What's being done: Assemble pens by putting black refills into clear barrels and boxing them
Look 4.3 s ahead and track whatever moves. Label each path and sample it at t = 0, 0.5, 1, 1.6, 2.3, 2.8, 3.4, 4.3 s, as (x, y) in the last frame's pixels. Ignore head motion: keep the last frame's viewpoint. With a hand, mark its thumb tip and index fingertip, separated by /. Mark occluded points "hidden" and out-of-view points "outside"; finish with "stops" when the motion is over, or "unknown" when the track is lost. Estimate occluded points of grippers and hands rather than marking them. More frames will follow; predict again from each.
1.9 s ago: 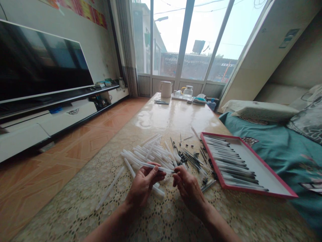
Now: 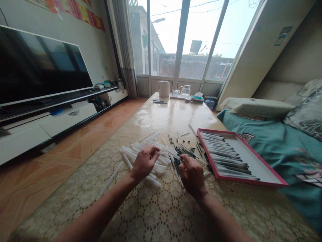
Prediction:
clear pen with black tip: (170, 153) (161, 166) (162, 165) (160, 167) (159, 169) (162, 166) (215, 139) hidden
left hand: (160, 154)/(162, 153) (150, 161)/(150, 161) (150, 160)/(150, 160) (152, 161)/(152, 162) (151, 164)/(151, 164) (154, 164)/(154, 160) (151, 161)/(150, 157) (151, 160)/(150, 158)
right hand: (183, 163)/(179, 162) (171, 170)/(171, 172) (171, 170)/(171, 172) (166, 172)/(167, 175) (164, 174)/(166, 180) (167, 170)/(168, 177) (220, 143)/(218, 143) (229, 153)/(225, 151)

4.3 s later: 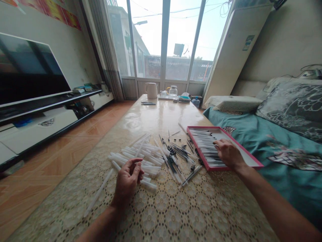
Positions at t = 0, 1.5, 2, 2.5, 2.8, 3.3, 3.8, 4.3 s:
clear pen barrel: hidden (158, 175) (147, 171) (140, 167) (140, 166) (137, 163) (138, 164) (142, 164)
black pen refill: hidden hidden hidden hidden (174, 164) (161, 168) (159, 168) hidden
left hand: (144, 163)/(143, 161) (152, 174)/(154, 167) (150, 171)/(151, 172) (144, 162)/(143, 167) (143, 163)/(141, 164) (138, 162)/(137, 162) (143, 164)/(141, 164) (140, 167)/(140, 163)
right hand: (216, 146)/(213, 145) (172, 176)/(168, 176) (173, 164)/(172, 167) (174, 171)/(173, 172) (178, 166)/(177, 168) (175, 173)/(170, 172) (175, 173)/(171, 172) (181, 160)/(177, 156)

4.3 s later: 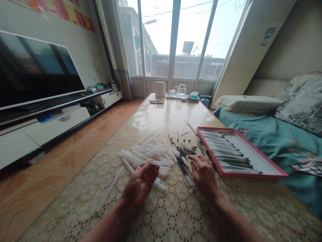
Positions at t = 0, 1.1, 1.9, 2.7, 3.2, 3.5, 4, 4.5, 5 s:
clear pen barrel: (152, 163) (152, 164) (154, 165) (156, 166) stops
left hand: (150, 166)/(150, 162) (152, 166)/(151, 163) (156, 165)/(154, 163) (158, 165)/(156, 164) (159, 165)/(157, 165) stops
right hand: (191, 161)/(187, 157) (188, 155)/(184, 153) (173, 172)/(173, 170) (172, 171)/(172, 171) (173, 172)/(173, 175) (175, 173)/(173, 173) (174, 171)/(173, 176) (174, 172)/(173, 174) (175, 171)/(175, 180)

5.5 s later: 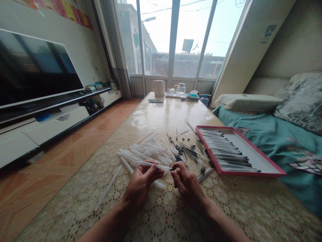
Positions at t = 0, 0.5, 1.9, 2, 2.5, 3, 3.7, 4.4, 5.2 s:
clear pen barrel: (155, 165) (156, 166) (174, 154) (174, 153) (170, 162) (164, 167) (166, 172) (180, 154) (215, 133)
left hand: (159, 166)/(156, 164) (159, 166)/(157, 165) (154, 180)/(160, 180) (153, 181)/(159, 180) (153, 166)/(154, 163) (153, 163)/(150, 160) (159, 168)/(158, 167) (155, 163)/(152, 154) (152, 161)/(151, 157)
right hand: (173, 171)/(172, 173) (173, 171)/(172, 176) (182, 164)/(179, 165) (182, 164)/(179, 165) (181, 172)/(177, 172) (178, 178)/(174, 178) (175, 175)/(176, 181) (187, 162)/(183, 162) (223, 135)/(220, 137)

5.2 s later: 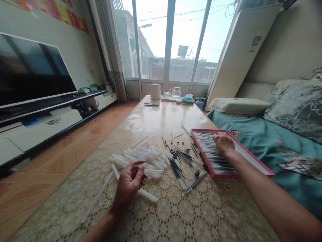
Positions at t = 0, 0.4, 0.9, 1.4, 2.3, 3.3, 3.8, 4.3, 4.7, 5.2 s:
clear pen barrel: hidden hidden hidden hidden (145, 169) (137, 166) (149, 175) (140, 167) (140, 170) (147, 171)
black pen refill: hidden hidden hidden hidden (172, 174) (163, 168) (156, 176) hidden hidden hidden
left hand: (146, 166)/(145, 162) (147, 166)/(146, 163) (146, 166)/(145, 163) (147, 167)/(147, 165) (148, 167)/(149, 167) (137, 165)/(139, 165) (153, 172)/(156, 172) (142, 167)/(144, 166) (147, 169)/(148, 167) (151, 171)/(152, 169)
right hand: (216, 138)/(214, 140) (203, 138)/(201, 138) (171, 159)/(170, 158) (166, 157)/(167, 156) (172, 163)/(170, 164) (172, 171)/(171, 176) (172, 169)/(167, 171) (175, 166)/(171, 165) (170, 171)/(171, 170) (166, 175)/(169, 175)

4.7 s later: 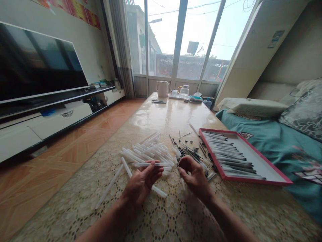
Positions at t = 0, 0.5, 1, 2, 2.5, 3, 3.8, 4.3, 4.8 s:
clear pen barrel: (150, 165) (157, 166) (157, 168) (158, 167) (157, 167) (157, 168) (158, 168) (159, 170) (185, 152)
black pen tip: (178, 165) (176, 168) (177, 170) (177, 170) (177, 170) (177, 172) (177, 171) (176, 175) hidden
left hand: (156, 164)/(157, 163) (160, 166)/(162, 165) (162, 167)/(164, 167) (162, 167)/(163, 166) (162, 166)/(163, 166) (163, 167)/(164, 167) (163, 168)/(165, 167) (167, 172)/(168, 171) (162, 171)/(163, 168)
right hand: (179, 168)/(180, 168) (175, 171)/(178, 172) (176, 169)/(177, 177) (177, 171)/(177, 179) (176, 172)/(176, 176) (178, 171)/(177, 181) (177, 171)/(177, 182) (172, 177)/(168, 175) (189, 162)/(186, 161)

